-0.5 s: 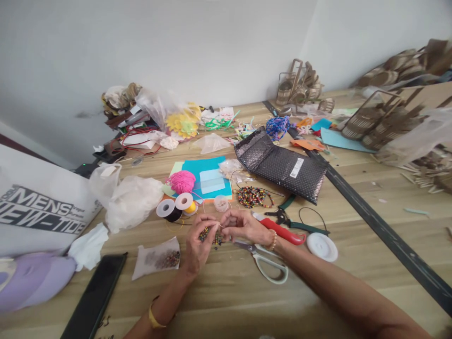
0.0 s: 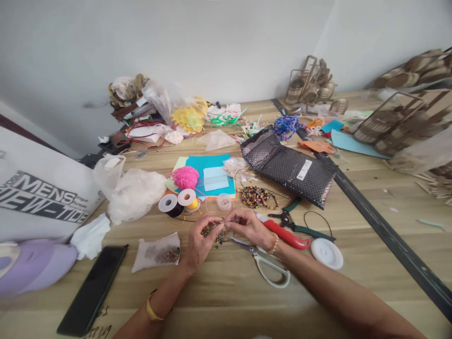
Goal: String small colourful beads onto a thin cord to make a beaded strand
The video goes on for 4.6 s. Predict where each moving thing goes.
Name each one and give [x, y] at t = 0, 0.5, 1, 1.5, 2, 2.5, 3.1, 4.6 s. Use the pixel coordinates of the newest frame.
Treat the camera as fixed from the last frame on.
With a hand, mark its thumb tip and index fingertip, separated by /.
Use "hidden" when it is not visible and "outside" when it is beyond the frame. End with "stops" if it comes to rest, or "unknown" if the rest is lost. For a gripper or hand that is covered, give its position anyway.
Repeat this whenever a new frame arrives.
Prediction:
thin yellow beading cord: [225, 224] [226, 221] [227, 220] [229, 216] [229, 214] [230, 214] [231, 217] [224, 227]
right hand: [224, 226]/[227, 228] [226, 221]/[229, 226] [230, 221]/[232, 225] [230, 219]/[232, 222] [231, 216]/[233, 219] [231, 216]/[235, 219] [232, 217]/[234, 220] [228, 230]/[227, 231]

